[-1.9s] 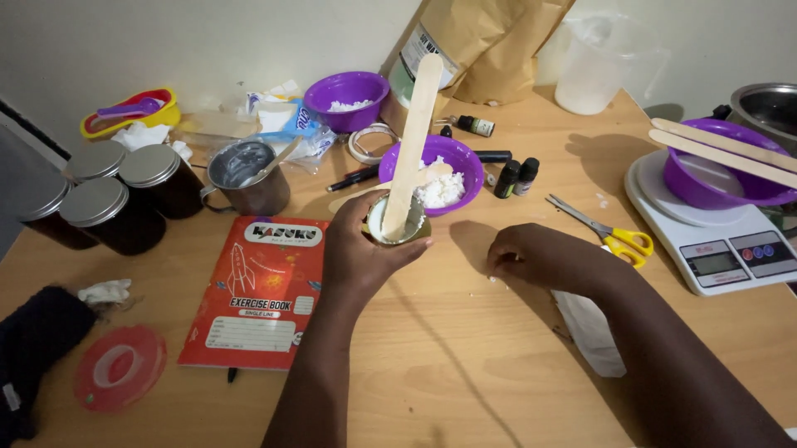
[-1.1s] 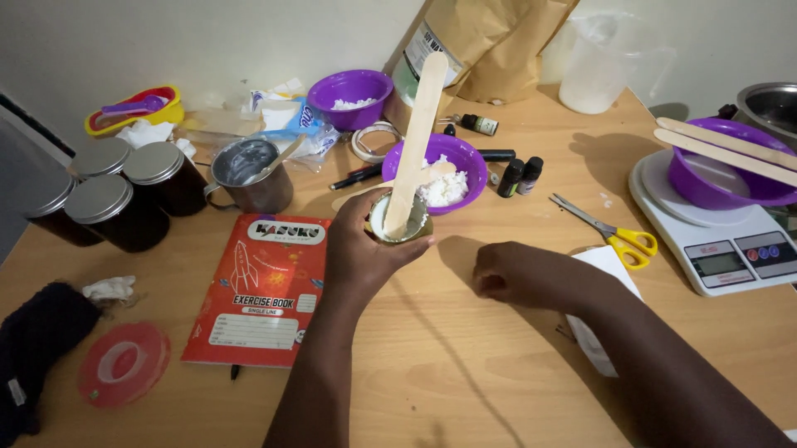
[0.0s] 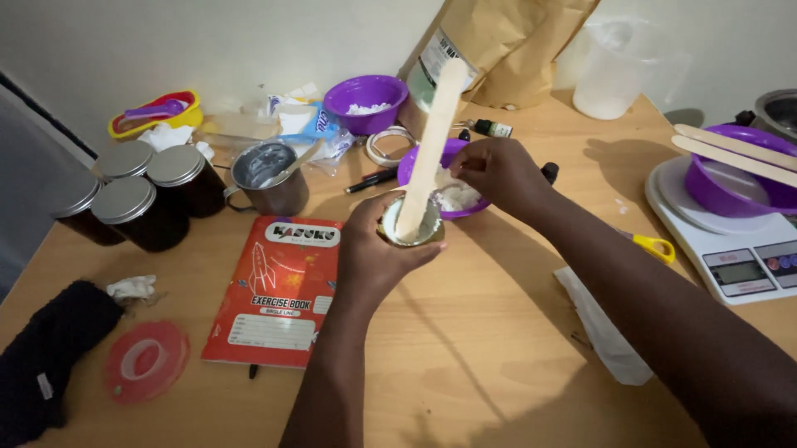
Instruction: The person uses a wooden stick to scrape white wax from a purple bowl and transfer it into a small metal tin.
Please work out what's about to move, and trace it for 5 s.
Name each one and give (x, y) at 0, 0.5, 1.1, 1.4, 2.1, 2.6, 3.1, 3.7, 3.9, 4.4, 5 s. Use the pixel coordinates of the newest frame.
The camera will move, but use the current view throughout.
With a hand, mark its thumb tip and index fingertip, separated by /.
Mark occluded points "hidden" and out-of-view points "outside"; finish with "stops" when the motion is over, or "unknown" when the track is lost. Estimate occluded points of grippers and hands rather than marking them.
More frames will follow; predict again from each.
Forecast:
small round tin of white wax: (412, 223) (462, 258) (473, 265) (470, 261) (469, 261) (473, 260) (475, 262) (478, 263) stops
flat wooden stick: (431, 148) (509, 211) (542, 241) (549, 254) (475, 344) (476, 326) (594, 196) (546, 239) (532, 260) (529, 261) (532, 243)
left hand: (444, 250)/(405, 195) (489, 299)/(470, 240) (489, 306)/(465, 239) (491, 300)/(468, 241) (488, 288)/(478, 247) (476, 287)/(473, 251) (495, 296)/(471, 238) (492, 297)/(483, 254) (485, 303)/(482, 259) (488, 302)/(483, 267) (487, 305)/(479, 255)
right hand: (456, 180)/(448, 172) (479, 179)/(479, 145) (536, 181)/(523, 196) (528, 247)/(500, 220) (508, 302)/(475, 274) (475, 349)/(464, 359) (607, 183)/(588, 164) (523, 241)/(511, 237) (511, 258)/(502, 251) (503, 255)/(492, 259) (509, 244)/(498, 239)

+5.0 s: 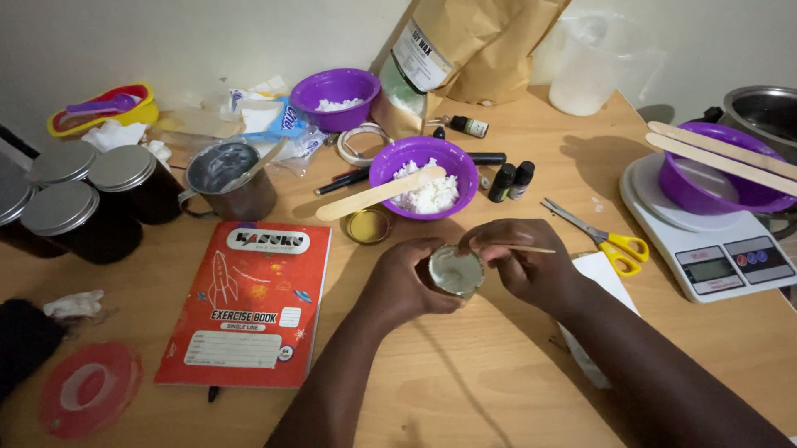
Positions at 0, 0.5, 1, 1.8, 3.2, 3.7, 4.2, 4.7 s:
flat wooden stick: (509, 246) (505, 240) (491, 220) (490, 203) (503, 274) (507, 259) (505, 240) (501, 236)
right hand: (485, 248)/(475, 243) (478, 240)/(466, 238) (476, 216)/(462, 223) (483, 189)/(475, 202) (484, 257)/(471, 261) (488, 246)/(473, 251) (484, 229)/(468, 235) (479, 230)/(466, 234)

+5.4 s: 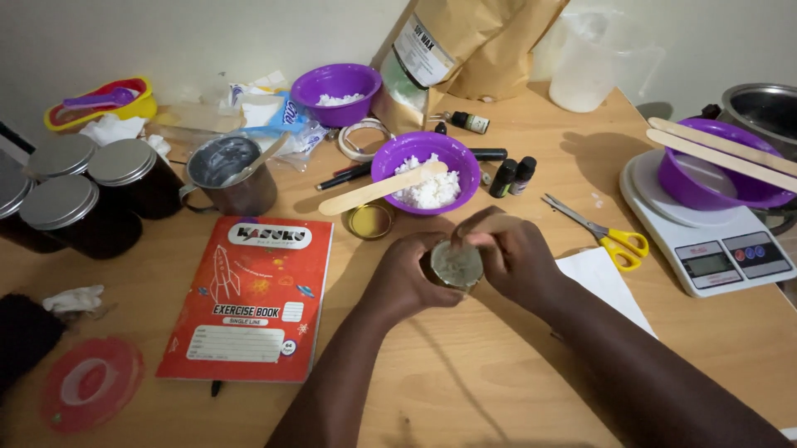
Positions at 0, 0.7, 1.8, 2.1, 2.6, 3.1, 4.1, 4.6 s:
flat wooden stick: (477, 224) (499, 255) (530, 202) (531, 213) (512, 273) (509, 264) (497, 202) (540, 218)
left hand: (458, 297)/(456, 265) (474, 293)/(457, 243) (461, 307)/(453, 239) (472, 310)/(451, 236) (465, 295)/(456, 242) (466, 288)/(460, 247) (464, 297)/(446, 236) (456, 302)/(441, 225)
right hand: (459, 227)/(465, 237) (478, 244)/(466, 244) (532, 194)/(507, 198) (525, 213)/(502, 210) (483, 277)/(473, 262) (488, 254)/(469, 247) (502, 199)/(476, 204) (534, 220)/(505, 215)

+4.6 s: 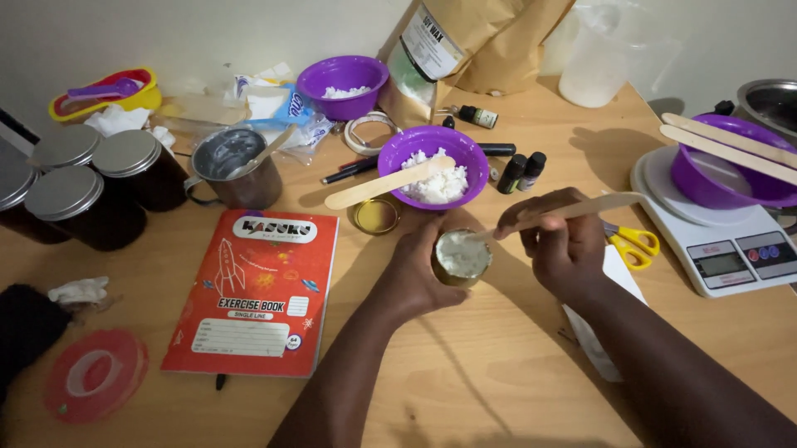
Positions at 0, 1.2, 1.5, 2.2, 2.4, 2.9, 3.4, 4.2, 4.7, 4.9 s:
flat wooden stick: (554, 215) (497, 215) (490, 200) (520, 201) (544, 204) (531, 263) (511, 285) (500, 247) (501, 191) (505, 190)
left hand: (465, 300)/(450, 222) (462, 294)/(460, 255) (468, 296)/(464, 254) (478, 312)/(448, 232) (469, 311)/(449, 228) (472, 297)/(463, 238) (462, 291)/(467, 247) (466, 294)/(466, 251) (466, 299)/(464, 243) (473, 302)/(458, 236)
right hand: (548, 217)/(517, 212) (495, 209)/(475, 213) (482, 191)/(474, 196) (519, 192)/(499, 204) (549, 204)/(516, 199) (504, 260)/(491, 250) (478, 273)/(478, 268) (488, 247)/(461, 240) (494, 184)/(479, 184) (512, 178)/(495, 178)

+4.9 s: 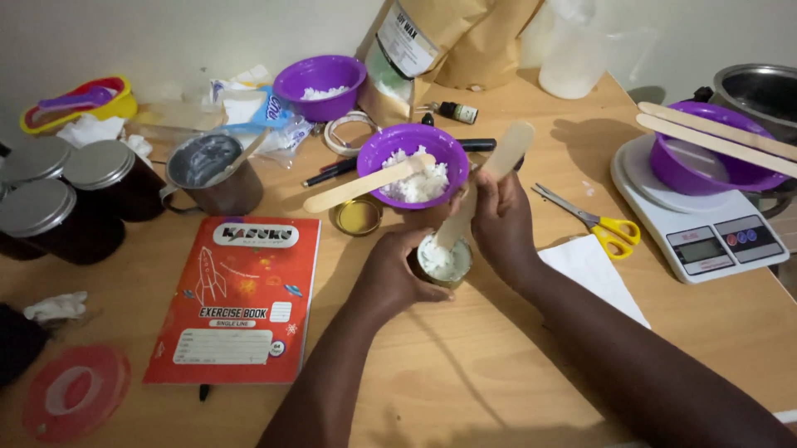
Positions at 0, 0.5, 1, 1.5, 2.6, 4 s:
flat wooden stick: (484, 187) (521, 214) (515, 230) (505, 238) (488, 274) (499, 195)
left hand: (457, 299)/(440, 234) (447, 302)/(427, 234) (450, 289)/(447, 235) (450, 290)/(447, 243) (446, 289)/(447, 253) (456, 296)/(445, 232)
right hand: (490, 174)/(475, 175) (512, 213)/(478, 213) (493, 233)/(475, 227) (500, 242)/(478, 235) (456, 278)/(449, 268) (512, 177)/(490, 189)

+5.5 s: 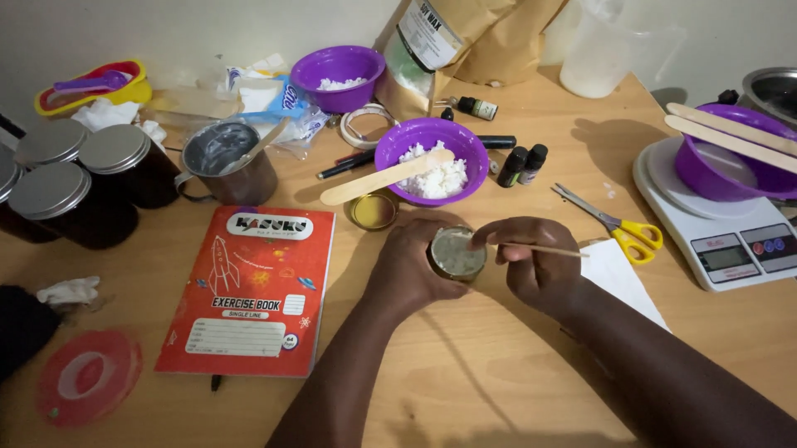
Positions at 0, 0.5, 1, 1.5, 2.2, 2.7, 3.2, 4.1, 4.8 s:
flat wooden stick: (533, 246) (512, 242) (524, 225) (556, 198) (523, 236) (511, 256) (531, 200) (506, 232) (513, 186)
left hand: (472, 291)/(465, 229) (464, 292)/(460, 237) (474, 295)/(459, 223) (477, 287)/(453, 200) (472, 285)/(455, 215) (464, 283)/(459, 218) (472, 284)/(455, 211) (461, 283)/(459, 216) (467, 285)/(453, 213)
right hand: (513, 251)/(496, 239) (495, 239)/(480, 232) (508, 222)/(490, 220) (566, 198)/(539, 193) (509, 237)/(495, 229) (488, 243)/(467, 237) (534, 199)/(512, 199) (498, 232)/(477, 229) (514, 181)/(498, 189)

